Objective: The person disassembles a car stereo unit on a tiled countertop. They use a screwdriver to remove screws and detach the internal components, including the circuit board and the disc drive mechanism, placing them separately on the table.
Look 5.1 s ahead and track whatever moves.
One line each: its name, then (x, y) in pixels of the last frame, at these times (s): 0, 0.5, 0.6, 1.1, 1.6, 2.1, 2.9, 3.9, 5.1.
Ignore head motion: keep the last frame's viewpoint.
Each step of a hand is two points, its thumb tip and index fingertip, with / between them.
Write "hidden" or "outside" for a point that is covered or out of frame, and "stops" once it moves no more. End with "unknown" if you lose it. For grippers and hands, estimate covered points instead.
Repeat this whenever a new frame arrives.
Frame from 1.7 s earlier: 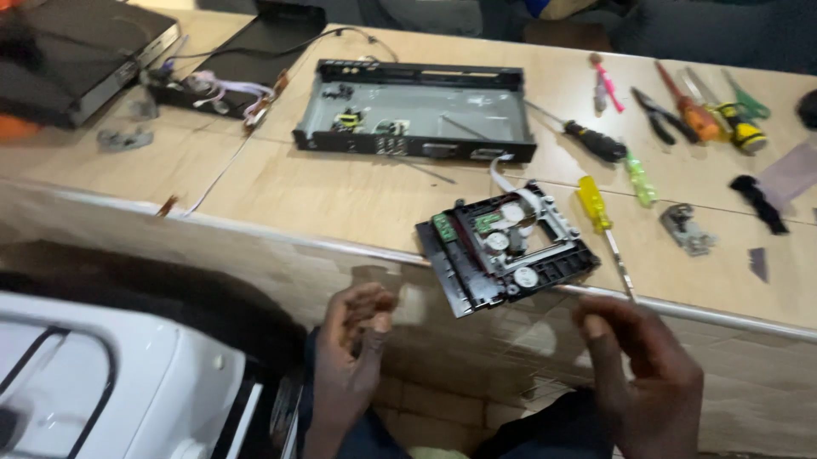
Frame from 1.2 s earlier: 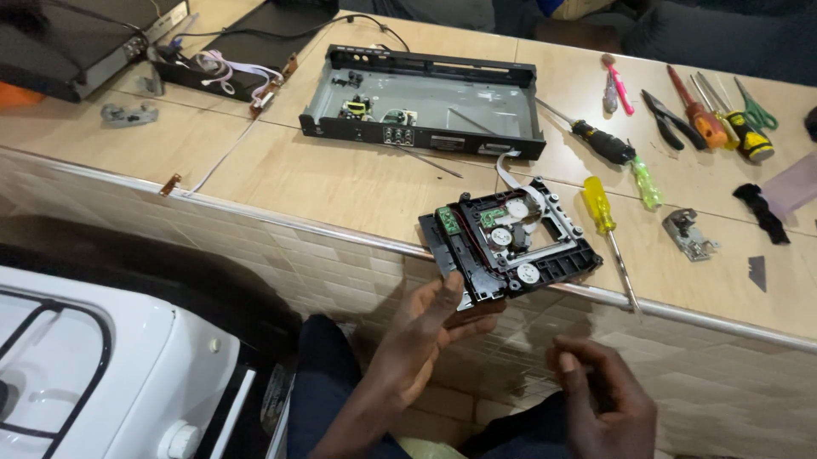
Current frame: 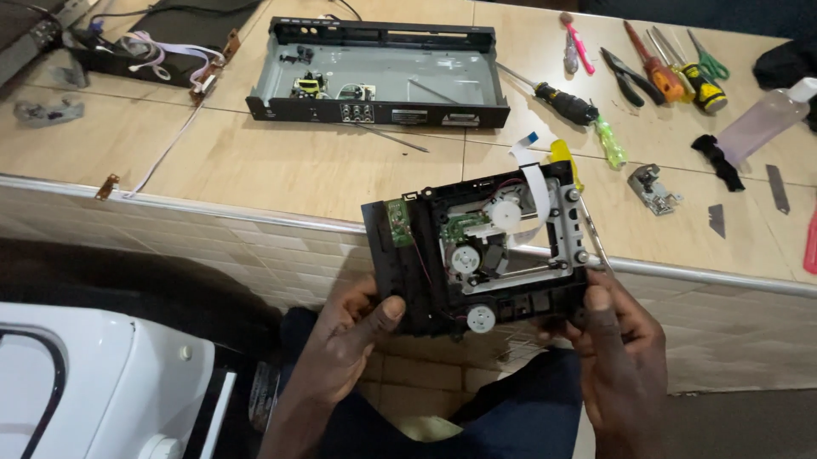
black disc drive mechanism: (477, 252) (490, 256) (488, 257) (488, 260) (478, 264) (474, 272) (465, 252) (454, 259) (452, 262)
left hand: (397, 301)/(413, 299) (405, 299)/(425, 287) (405, 300)/(428, 272) (402, 287)/(395, 323) (416, 302)/(434, 281) (401, 307)/(406, 285) (353, 285)/(390, 243) (349, 273)/(362, 248) (373, 337)/(363, 301)
right hand: (597, 287)/(559, 272) (592, 292)/(566, 288) (588, 292)/(563, 298) (584, 297)/(556, 311) (564, 307)/(537, 312) (547, 319)/(534, 310) (537, 319)/(528, 325) (494, 358)/(491, 306) (473, 366)/(477, 316)

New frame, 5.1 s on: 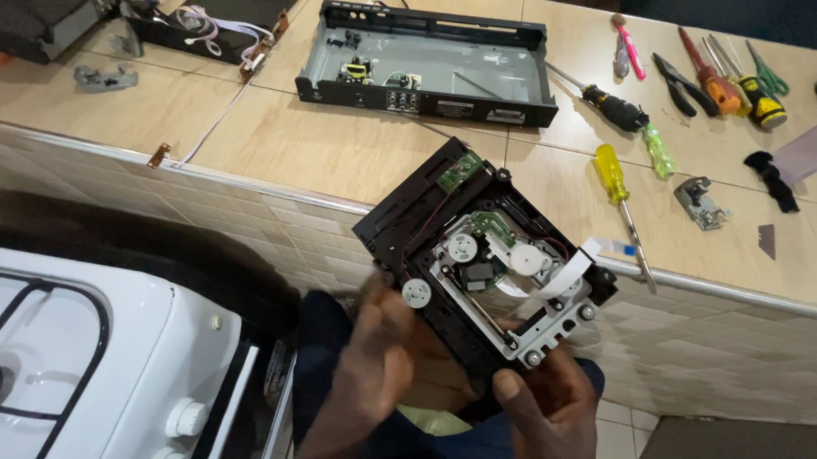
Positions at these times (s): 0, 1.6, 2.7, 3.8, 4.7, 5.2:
black disc drive mechanism: (485, 265) (408, 301) (412, 288) (446, 196) (455, 194) (449, 352)
left hand: (397, 333)/(388, 295) (367, 280)/(441, 281) (356, 303)/(351, 279) (419, 227)/(481, 203) (471, 258)/(492, 209) (365, 317)/(345, 312)
right hand: (503, 373)/(507, 323) (415, 388)/(426, 382) (459, 397)/(466, 372) (570, 392)/(558, 361) (579, 381)/(570, 357) (571, 336)/(571, 316)

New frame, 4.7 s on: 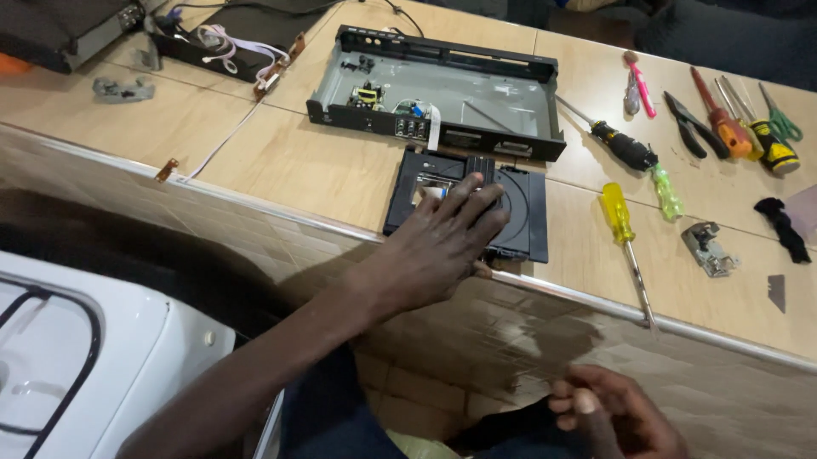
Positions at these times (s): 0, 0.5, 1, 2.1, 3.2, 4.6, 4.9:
black disc drive mechanism: (467, 204) (456, 341) (450, 332) (415, 151) stops
open metal player chassis with circuit boards: (438, 96) (438, 96) (438, 96) (438, 96) (418, 299) (428, 289) (433, 296)
bunch of small black plastic parts: (359, 64) (359, 64) (359, 64) (359, 64) (359, 64) hidden (351, 167)
left hand: (480, 266)/(504, 219) (376, 315)/(356, 310) (384, 338)/(382, 321) (370, 158)/(370, 147) (323, 323)/(324, 317) (365, 275)/(367, 259) (363, 287)/(362, 263)
right hand: (581, 393)/(573, 370) (575, 347)/(576, 328) unknown

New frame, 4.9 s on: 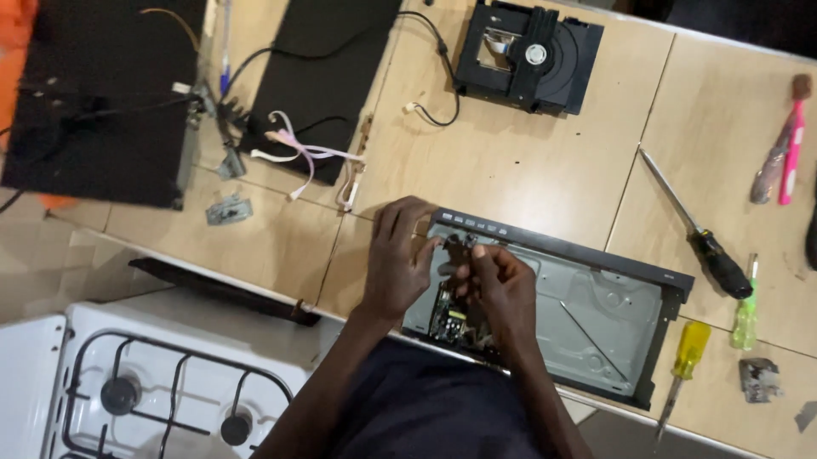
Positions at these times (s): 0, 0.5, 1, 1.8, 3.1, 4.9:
open metal player chassis with circuit boards: (546, 309) (582, 322) (570, 272) (540, 297) stops
yellow-handled screwdriver: (682, 372) (682, 372) (682, 372) (682, 372) hidden (736, 335)
bunch of small black plastic parts: (454, 252) (481, 275) (483, 270) hidden hidden hidden
left hand: (440, 235)/(438, 210) (474, 259)/(469, 238) (459, 228)/(459, 217) (433, 253)/(435, 242) (395, 256)/(398, 248) (387, 236)/(391, 224)
right hand: (476, 247)/(465, 254) (486, 300)/(482, 302) (488, 332)/(494, 334) (463, 257)/(471, 241) (330, 109)/(310, 107) (734, 362)/(743, 352)

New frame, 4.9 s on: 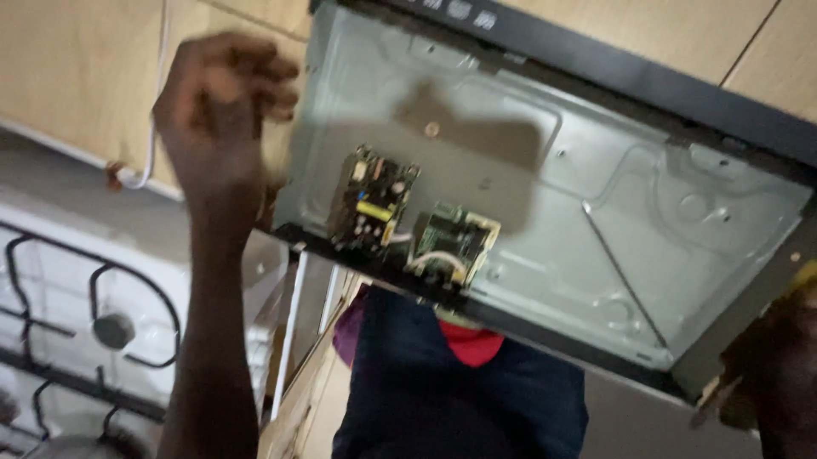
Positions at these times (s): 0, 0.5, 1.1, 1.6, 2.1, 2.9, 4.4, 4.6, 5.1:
open metal player chassis with circuit boards: (536, 204) (581, 158) outside (675, 42) outside outside outside outside outside
yellow-handled screwdriver: (802, 287) outside outside outside outside hidden hidden hidden hidden
left hand: (221, 68)/(267, 54) outside outside outside outside outside outside unknown

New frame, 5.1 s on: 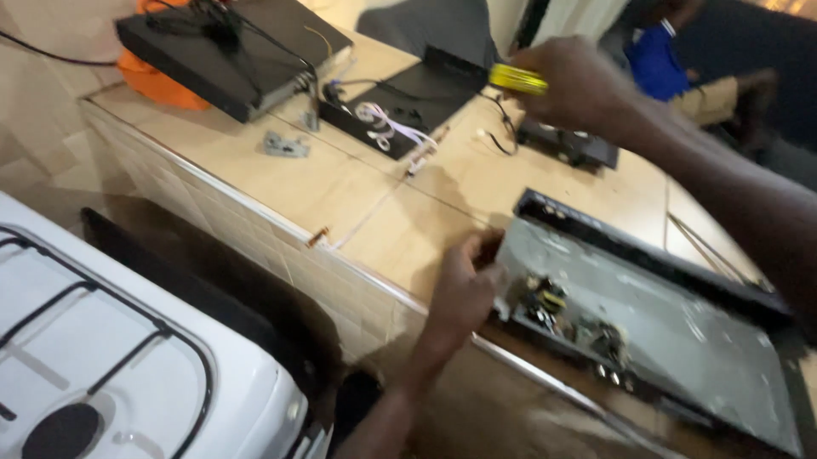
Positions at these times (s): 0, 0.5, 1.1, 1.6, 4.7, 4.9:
open metal player chassis with circuit boards: (645, 325) (628, 312) (630, 306) (628, 298) (601, 379) (571, 378)
yellow-handled screwdriver: (526, 83) outside outside (799, 299) (767, 358) (747, 352)
small dark screw: hidden hidden hidden hidden (455, 145) (491, 175)
left hand: (511, 261)/(514, 236) (502, 272)/(506, 236) (504, 260)/(507, 232) (498, 248)/(498, 225) (446, 135)/(455, 133) (489, 170)/(492, 163)
right hand: (516, 101)/(514, 88) outside outside (773, 311)/(781, 296) (698, 361)/(748, 377) (726, 359)/(744, 360)

